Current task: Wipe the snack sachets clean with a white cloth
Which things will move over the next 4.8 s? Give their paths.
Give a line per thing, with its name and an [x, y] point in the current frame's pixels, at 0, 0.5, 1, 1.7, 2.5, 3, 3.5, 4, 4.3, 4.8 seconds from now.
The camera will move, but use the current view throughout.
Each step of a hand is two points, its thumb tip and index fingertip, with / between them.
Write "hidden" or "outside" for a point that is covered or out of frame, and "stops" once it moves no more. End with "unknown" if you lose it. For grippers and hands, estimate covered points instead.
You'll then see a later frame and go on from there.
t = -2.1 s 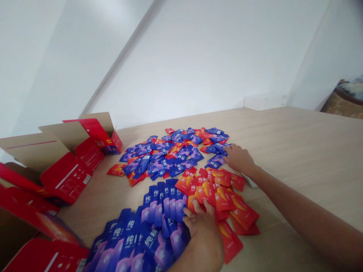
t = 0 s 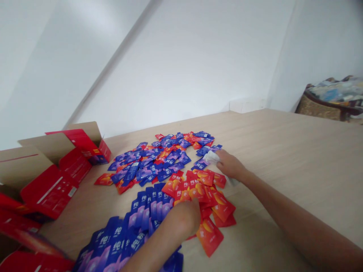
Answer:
white cloth: [216, 160] [198, 187] [197, 180] [198, 185] [197, 184] stops
red-orange snack sachet: [183, 201] [179, 204] [175, 208] stops
left hand: [194, 220]/[197, 204] [204, 219]/[202, 200] unknown
right hand: [220, 162]/[215, 156] [201, 188]/[192, 183] [202, 182]/[196, 178] stops

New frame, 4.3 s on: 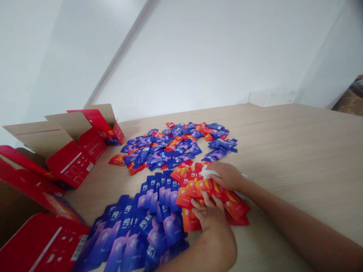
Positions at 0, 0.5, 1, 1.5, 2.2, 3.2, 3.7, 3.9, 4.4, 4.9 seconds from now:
white cloth: [209, 173] [209, 173] [209, 171] [208, 172] [204, 179] [204, 177] [204, 178] [206, 176] [205, 175] [204, 182]
right hand: [211, 176]/[206, 171] [212, 176]/[207, 171] [212, 176]/[207, 170] [210, 176]/[205, 171] [208, 182]/[202, 177] [208, 180]/[203, 177] [208, 181]/[203, 178] [210, 180]/[204, 177] [209, 180]/[204, 175] [207, 186]/[202, 180]

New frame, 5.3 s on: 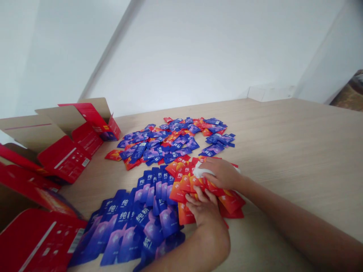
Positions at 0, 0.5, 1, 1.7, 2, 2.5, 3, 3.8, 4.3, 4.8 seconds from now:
white cloth: [201, 171] [202, 174] [204, 166] [198, 166] [199, 168] [198, 175] [199, 172] [203, 168] [228, 170] [211, 168]
left hand: [206, 206]/[206, 191] [205, 204]/[205, 190] [195, 195]/[197, 178] [209, 217]/[197, 181] [211, 218]/[197, 182] [211, 216]/[197, 181] [208, 207]/[197, 182] [206, 213]/[197, 183] [205, 212]/[197, 184] [208, 212]/[199, 185]
right hand: [204, 175]/[199, 171] [204, 176]/[201, 172] [205, 168]/[201, 162] [201, 168]/[198, 164] [201, 170]/[197, 165] [199, 174]/[196, 171] [201, 172]/[196, 168] [205, 170]/[201, 166] [218, 159]/[215, 155] [178, 142]/[179, 139]

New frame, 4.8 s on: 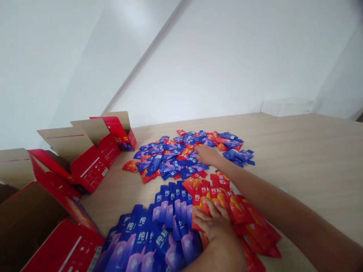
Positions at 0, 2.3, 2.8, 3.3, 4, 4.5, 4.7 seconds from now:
white cloth: [234, 187] [234, 187] [240, 184] [225, 190] [217, 202] [219, 201] [216, 194]
red-orange snack sachet: [188, 151] [220, 241] [205, 222] [202, 217] [202, 225] stops
left hand: [234, 241]/[221, 205] [229, 229]/[222, 208] [232, 240]/[228, 213] [225, 227]/[226, 206] [220, 224]/[222, 207] [220, 225]/[223, 209] [221, 224]/[223, 211]
right hand: [196, 156]/[197, 153] [235, 233]/[223, 223] [244, 188]/[234, 175] [230, 196]/[219, 184] [219, 204]/[213, 201] [221, 205]/[216, 204] [218, 195]/[213, 191]

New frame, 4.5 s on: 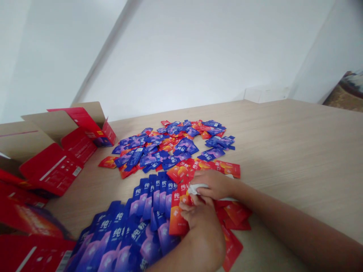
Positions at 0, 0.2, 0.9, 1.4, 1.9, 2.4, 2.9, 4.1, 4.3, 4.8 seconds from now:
white cloth: [197, 189] [196, 182] [197, 188] [196, 188] [196, 187] [197, 184] [197, 183] [196, 186] [200, 179] [198, 181]
left hand: [198, 211]/[203, 196] [199, 210]/[203, 197] [209, 213]/[203, 197] [210, 214]/[202, 197] [210, 214]/[203, 196] [206, 211]/[202, 196] [199, 214]/[201, 197] [199, 213]/[199, 197] [200, 213]/[200, 197] [210, 212]/[201, 197]
right hand: [199, 192]/[195, 191] [197, 183]/[193, 179] [199, 191]/[193, 189] [198, 192]/[191, 188] [197, 192]/[190, 187] [198, 188]/[192, 184] [198, 187]/[193, 183] [198, 192]/[193, 188] [199, 183]/[194, 176] [198, 185]/[194, 180]

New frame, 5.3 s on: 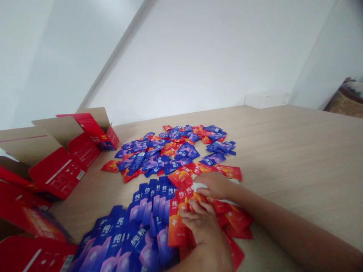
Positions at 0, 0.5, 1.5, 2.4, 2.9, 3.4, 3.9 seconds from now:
white cloth: [200, 187] [198, 187] [198, 184] [197, 189] [198, 190] [197, 193] [196, 194]

